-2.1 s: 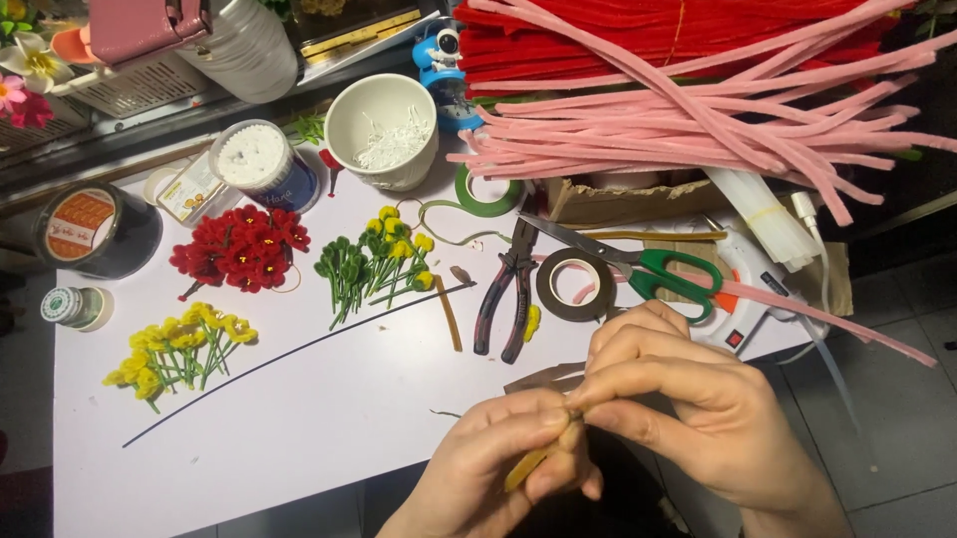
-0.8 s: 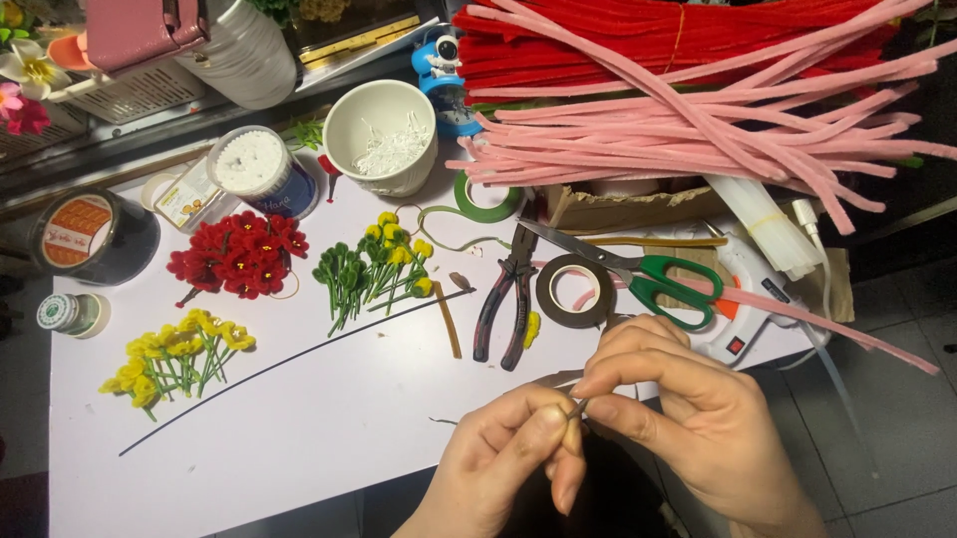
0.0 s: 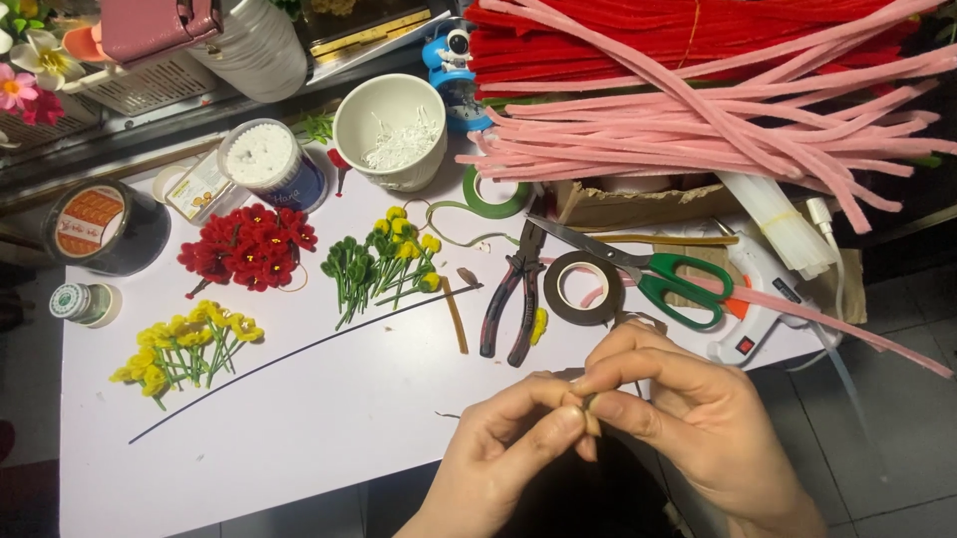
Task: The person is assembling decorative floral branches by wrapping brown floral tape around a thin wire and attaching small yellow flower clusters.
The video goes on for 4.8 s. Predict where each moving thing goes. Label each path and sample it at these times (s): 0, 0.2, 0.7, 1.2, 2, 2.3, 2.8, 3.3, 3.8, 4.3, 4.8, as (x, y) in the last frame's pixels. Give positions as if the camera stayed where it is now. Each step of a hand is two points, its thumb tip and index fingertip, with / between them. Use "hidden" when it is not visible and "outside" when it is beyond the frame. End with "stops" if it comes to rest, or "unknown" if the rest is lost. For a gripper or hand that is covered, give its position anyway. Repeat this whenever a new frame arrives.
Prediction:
short mustard pipe-cleaner stem: (586, 415) (577, 387) (578, 398) (570, 402) (561, 422) (578, 342) (570, 283) (585, 317) (596, 384) (597, 306) (589, 338)
brown floral tape strip: (583, 381) (615, 372) (626, 326) (602, 350) (596, 341) (586, 366) (608, 331) (621, 326) (643, 396) (606, 370) (612, 391)
left hand: (576, 413)/(588, 433) (573, 398)/(577, 396) (568, 393)/(569, 391) (576, 419)/(555, 403) (565, 404)/(537, 396) (573, 320)/(561, 317) (552, 256)/(566, 251) (591, 294)/(548, 257) (628, 354)/(579, 312) (604, 311)/(608, 299) (627, 342)/(624, 344)
right hand: (597, 402)/(577, 391) (596, 386)/(584, 380) (588, 394)/(569, 380) (576, 404)/(596, 382) (575, 390)/(607, 364) (592, 331)/(623, 316) (596, 297)/(603, 283) (646, 291)/(628, 274) (644, 348)/(632, 343) (622, 291)/(623, 292) (642, 329)/(627, 315)

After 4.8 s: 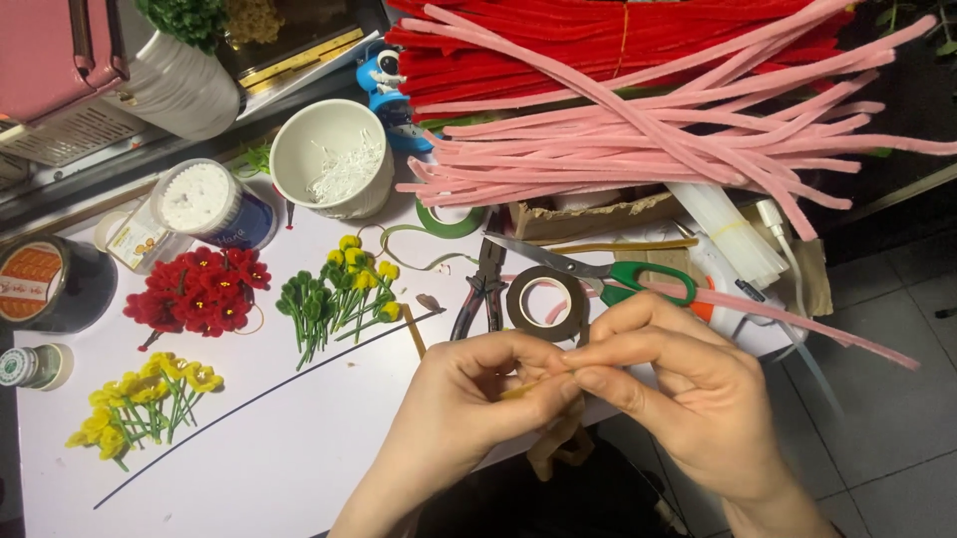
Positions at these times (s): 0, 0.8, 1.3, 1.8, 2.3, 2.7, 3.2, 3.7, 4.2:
short mustard pipe-cleaner stem: (534, 386) (581, 399) (601, 370) (590, 369) (577, 381) (594, 384) (600, 388) (581, 398) (562, 387)
brown floral tape strip: (559, 442) (607, 453) (608, 438) (600, 432) (622, 420) (618, 426) (631, 434) (617, 434) (599, 420)
left hand: (573, 388)/(571, 387) (616, 408)/(615, 397) (617, 384)/(622, 383) (618, 377)/(613, 389) (606, 386)/(609, 388) (617, 399)/(610, 403) (624, 410)/(619, 408) (616, 405)/(615, 400) (596, 388)/(601, 389)
right hand: (586, 373)/(571, 358) (621, 373)/(635, 392) (617, 364)/(635, 386) (622, 361)/(600, 346) (620, 369)/(615, 366) (616, 361)/(642, 377) (612, 372)/(605, 393) (610, 365)/(640, 397) (591, 356)/(639, 387)

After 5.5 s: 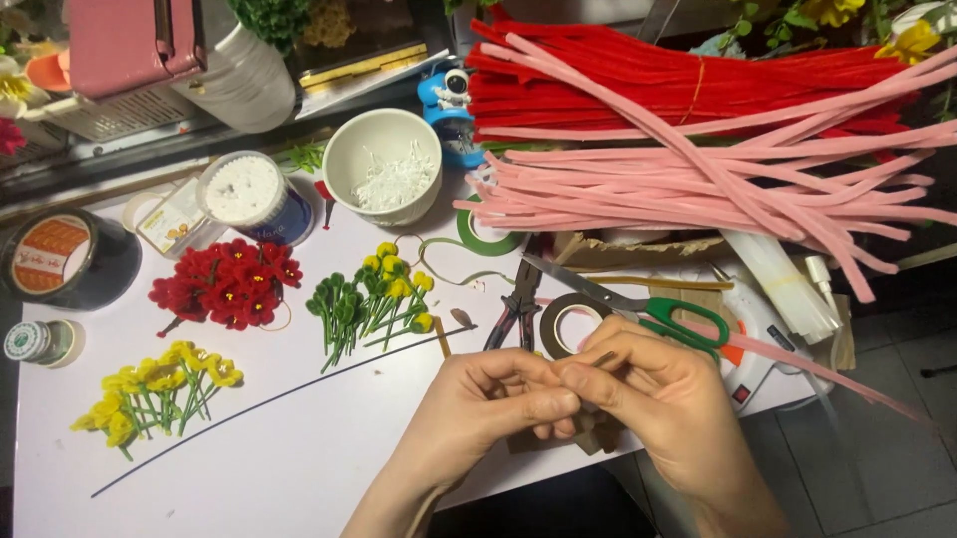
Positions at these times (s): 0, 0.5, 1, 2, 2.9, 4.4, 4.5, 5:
short mustard pipe-cleaner stem: (586, 369) (567, 374) (584, 378) (410, 286) (588, 361) (579, 364) (581, 371) (533, 357)
brown floral tape strip: (586, 433) (559, 434) (582, 442) (582, 401) (571, 475) (580, 475) (578, 477) (566, 467)
left hand: (574, 405)/(571, 401) (568, 390)/(567, 393) (582, 391)/(581, 390) (420, 305)/(416, 297) (571, 403)/(569, 397) (571, 417)/(571, 415) (575, 425)/(575, 414) (530, 381)/(537, 379)
right hand: (568, 374)/(561, 379) (577, 371)/(557, 352) (597, 373)/(591, 367) (643, 407)/(646, 385) (559, 363)/(604, 372) (571, 370)/(589, 396) (568, 376)/(604, 402) (552, 407)/(544, 366)

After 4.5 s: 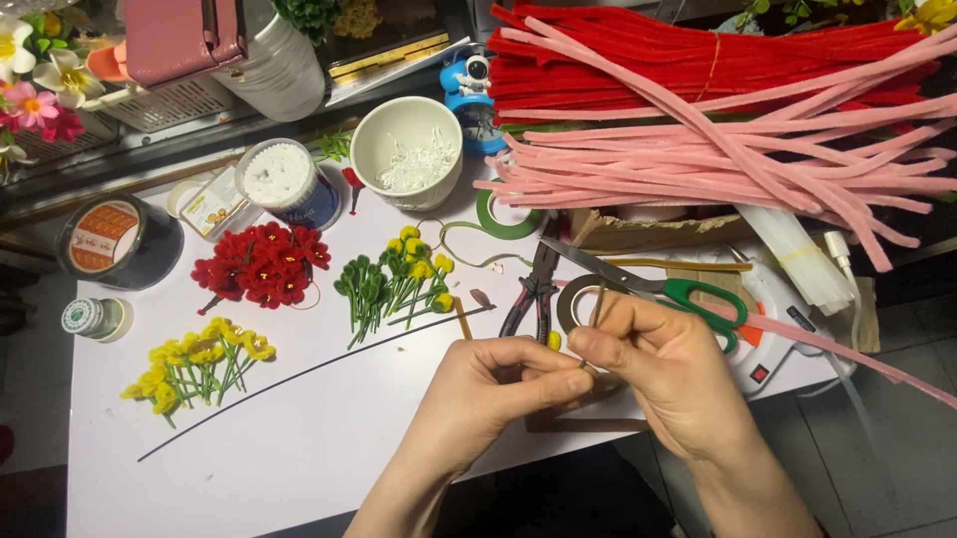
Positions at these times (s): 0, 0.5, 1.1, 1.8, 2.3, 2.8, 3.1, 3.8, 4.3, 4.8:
short mustard pipe-cleaner stem: (589, 335) (544, 325) (398, 230) (519, 313) (534, 331) (564, 351) (558, 357) (572, 360) (547, 372) (440, 374)
brown floral tape strip: (583, 423) (573, 417) (532, 427) (573, 416) (577, 429) stops
left hand: (583, 384)/(584, 376) (540, 344)/(548, 343) (401, 269)/(404, 274) (527, 351)/(547, 363) (541, 372)/(556, 380) (550, 391)/(561, 403) (527, 377)/(562, 404) (554, 405)/(562, 405) (548, 410)/(552, 417) (440, 414)/(445, 407)
right hand: (577, 340)/(612, 364) (563, 373)/(556, 335) (520, 406)/(525, 401) (572, 319)/(564, 303) (568, 339)/(535, 307) (546, 367)/(584, 369) (551, 358)/(538, 367) (553, 375)/(552, 353) (545, 373)/(522, 359) (535, 350)/(523, 333)

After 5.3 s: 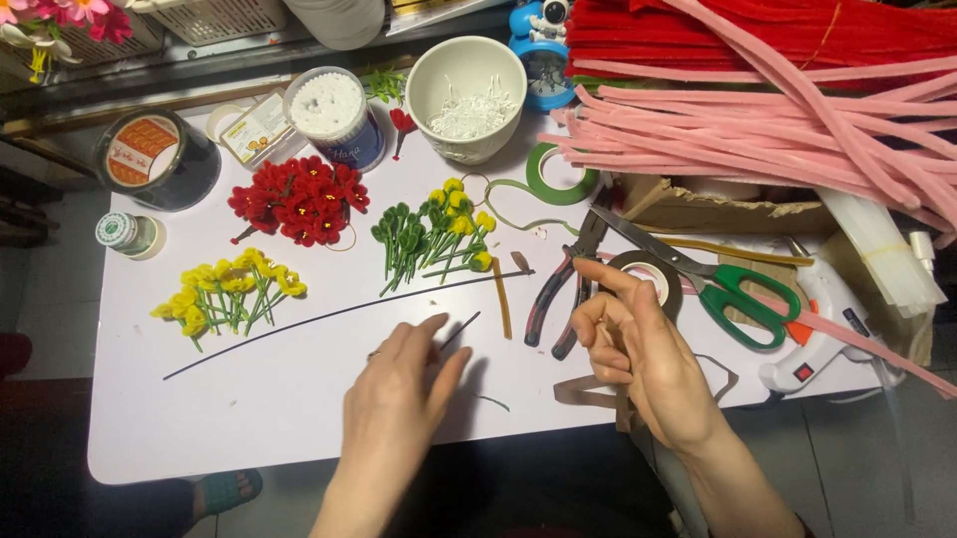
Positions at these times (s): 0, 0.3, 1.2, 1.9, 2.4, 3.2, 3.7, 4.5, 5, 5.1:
short mustard pipe-cleaner stem: (502, 297) (503, 283) (546, 309) (562, 333) (574, 365) (609, 344) (620, 349) (605, 378) (638, 384) (643, 379)
brown floral tape strip: (592, 395) (592, 395) (592, 395) (621, 385) (610, 387) (611, 381) (613, 388) (645, 373) (638, 396) (639, 391)
left hand: (465, 357)/(447, 322) (510, 300)/(494, 305) (545, 318)/(557, 287) (603, 348)/(601, 349) (572, 340)/(586, 294) (594, 353)/(612, 347) (604, 357)/(606, 346) (627, 380)/(619, 363) (623, 370)/(627, 409) (621, 365)/(643, 397)
right hand: (643, 282)/(577, 263) (719, 291)/(640, 266) (695, 294)/(614, 256) (671, 338)/(631, 251) (633, 348)/(637, 330) (608, 366)/(623, 346) (626, 355)/(625, 343) (647, 361)/(635, 355) (650, 382)/(637, 365) (652, 371)/(647, 368)

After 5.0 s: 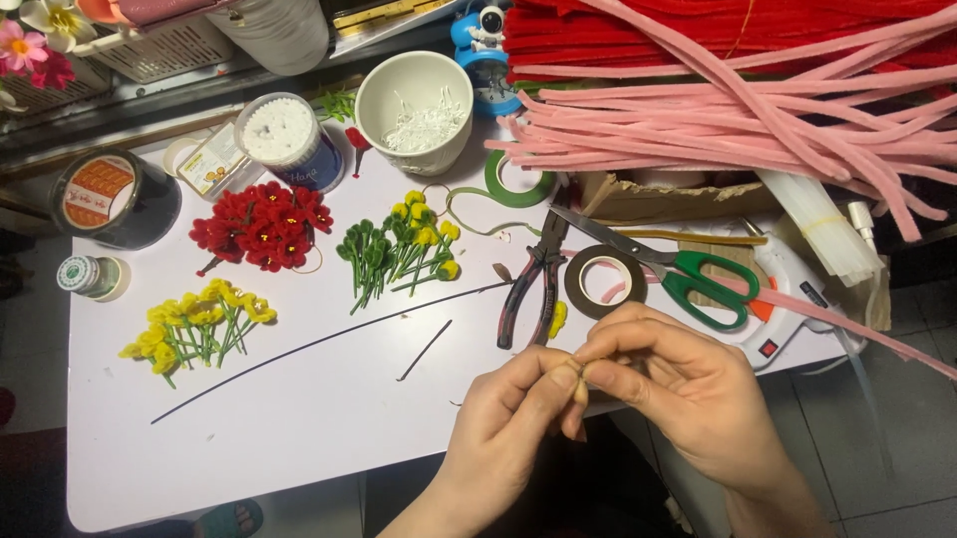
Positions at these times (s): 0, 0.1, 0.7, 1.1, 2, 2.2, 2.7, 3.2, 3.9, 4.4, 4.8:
short mustard pipe-cleaner stem: (574, 381) (578, 375) (586, 388) (581, 396) (566, 431) (584, 393) (571, 411) (578, 390) (533, 405) (552, 387) (561, 395)
brown floral tape strip: (598, 392) (599, 387) (596, 376) (596, 380) (595, 383) (593, 383) (594, 403) (595, 383) (576, 398) (577, 392) (584, 392)
left hand: (568, 368)/(576, 406) (565, 363)/(591, 392) (575, 374)/(586, 415) (579, 384)/(590, 421) (583, 390)/(605, 414) (575, 387)/(587, 402) (601, 432)/(586, 403) (579, 396)/(588, 402) (569, 401)/(559, 395) (567, 393)/(554, 379) (571, 406)/(549, 394)
right hand: (596, 378)/(583, 362) (597, 367)/(593, 363) (612, 380)/(592, 336) (607, 390)/(598, 316) (616, 393)/(597, 340) (606, 388)/(609, 387) (614, 392)/(610, 396) (607, 393)/(592, 366) (588, 391)/(577, 382) (580, 390)/(563, 374) (576, 404)/(592, 350)

